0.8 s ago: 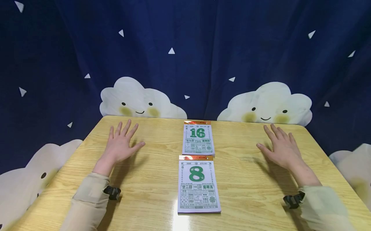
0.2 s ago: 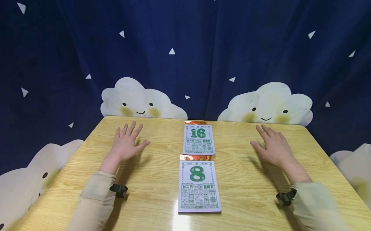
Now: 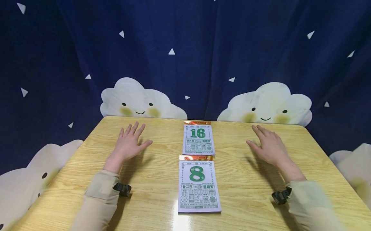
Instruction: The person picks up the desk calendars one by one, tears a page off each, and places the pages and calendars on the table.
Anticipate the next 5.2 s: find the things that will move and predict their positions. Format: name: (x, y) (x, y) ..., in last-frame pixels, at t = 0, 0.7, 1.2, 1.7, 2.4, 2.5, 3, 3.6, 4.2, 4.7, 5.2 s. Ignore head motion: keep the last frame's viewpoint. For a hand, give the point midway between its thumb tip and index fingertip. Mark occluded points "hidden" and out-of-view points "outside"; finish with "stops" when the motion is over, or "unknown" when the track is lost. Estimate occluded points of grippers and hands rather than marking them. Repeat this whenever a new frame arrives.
tear-off desk calendar: (199, 139) (199, 139) (199, 139) (199, 139) (199, 139) (199, 139) (199, 139) (199, 138) (199, 138) (199, 134) (200, 130)
calendar page with green 16: (199, 140) (199, 140) (199, 140) (199, 140) (199, 140) (199, 140) (199, 140) (199, 140) (199, 139) (199, 135) (200, 131)
left hand: (150, 133) (156, 134) (158, 135) (164, 138) (178, 141) (179, 142) (185, 142) (185, 141) (187, 140) (187, 136) (187, 134)
right hand: (252, 133) (239, 134) (231, 137) (226, 138) (218, 142) (217, 142) (213, 143) (215, 143) (214, 143) (215, 140) (215, 136)

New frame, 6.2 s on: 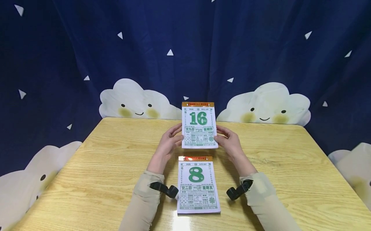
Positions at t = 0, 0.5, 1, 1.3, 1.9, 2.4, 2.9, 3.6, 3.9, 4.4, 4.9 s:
tear-off desk calendar: (199, 126) (200, 126) (199, 128) (199, 128) (199, 128) (199, 128) (199, 128) (199, 129) (198, 133) (198, 130) (198, 129)
calendar page with green 16: (199, 128) (200, 127) (199, 130) (199, 130) (199, 130) (199, 130) (199, 130) (199, 128) (198, 124) (203, 116) (212, 114)
right hand: (216, 132) (218, 132) (218, 135) (218, 134) (202, 153) (201, 154) (204, 152) (205, 145) (209, 138) (217, 126) (226, 115)

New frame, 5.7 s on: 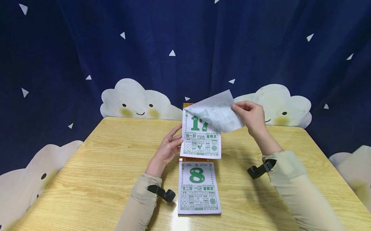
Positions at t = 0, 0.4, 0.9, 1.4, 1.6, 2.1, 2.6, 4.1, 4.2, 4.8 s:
tear-off desk calendar: (201, 131) (202, 132) (201, 130) (201, 132) (199, 131) (199, 131) (197, 130) (192, 129) stops
calendar page with green 16: (219, 112) (220, 111) (225, 104) (226, 103) (229, 102) (234, 99) (239, 97) (251, 104) (251, 105) (245, 111)
left hand: (184, 132) (186, 132) (185, 131) (184, 132) (183, 131) (182, 131) (181, 131) (177, 131) stops
right hand: (233, 106) (236, 104) (245, 99) (248, 97) (251, 96) (256, 95) (263, 95) (275, 100) (274, 101) (265, 107)

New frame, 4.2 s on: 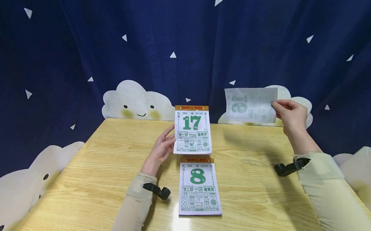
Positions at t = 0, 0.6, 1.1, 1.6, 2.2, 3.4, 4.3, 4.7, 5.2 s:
tear-off desk calendar: (192, 130) (191, 132) (190, 132) (189, 135) (189, 137) (191, 138) stops
calendar page with green 16: (251, 106) (245, 112) (242, 116) (238, 121) (226, 127) (220, 133) (220, 135) (221, 136) (225, 136)
left hand: (177, 132) (176, 133) (176, 132) (176, 135) (177, 135) (179, 138) (179, 140) (178, 139) (177, 145)
right hand: (274, 102) (265, 108) (259, 110) (249, 116) (236, 127) (225, 145) (223, 151) stops

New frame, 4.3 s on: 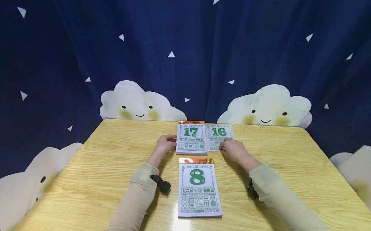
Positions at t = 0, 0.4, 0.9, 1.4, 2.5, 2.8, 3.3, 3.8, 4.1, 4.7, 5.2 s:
tear-off desk calendar: (199, 187) (199, 187) (199, 187) (199, 187) (199, 186) (198, 183) (198, 173) (200, 164) (200, 157) (201, 145) (202, 143)
calendar page with green 8: (199, 189) (199, 189) (199, 189) (199, 189) (199, 188) (198, 185) (198, 176) (200, 167) (200, 159) (201, 147) (202, 146)
left hand: (178, 140) (177, 139) (176, 145) (177, 153) (182, 168) (183, 164) (182, 158) (183, 149) (183, 146) (183, 136) (183, 135)
right hand: (222, 151) (222, 149) (222, 149) (219, 155) (215, 171) (216, 168) (217, 161) (220, 151) (220, 145) (221, 136) (222, 133)

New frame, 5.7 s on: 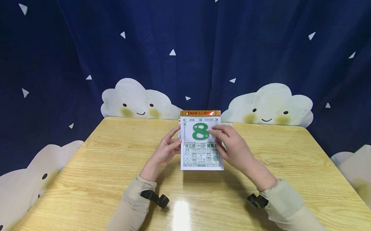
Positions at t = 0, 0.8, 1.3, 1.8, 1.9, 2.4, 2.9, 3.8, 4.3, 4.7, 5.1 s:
calendar page with green 8: (201, 143) (200, 142) (200, 141) (200, 140) (200, 138) (200, 134) (203, 128) (215, 118) (220, 116) (223, 113) (227, 108)
right hand: (214, 137) (202, 167) (205, 164) (205, 161) (206, 158) (210, 141) (217, 127) (233, 109) (238, 107) (244, 105) (251, 101)

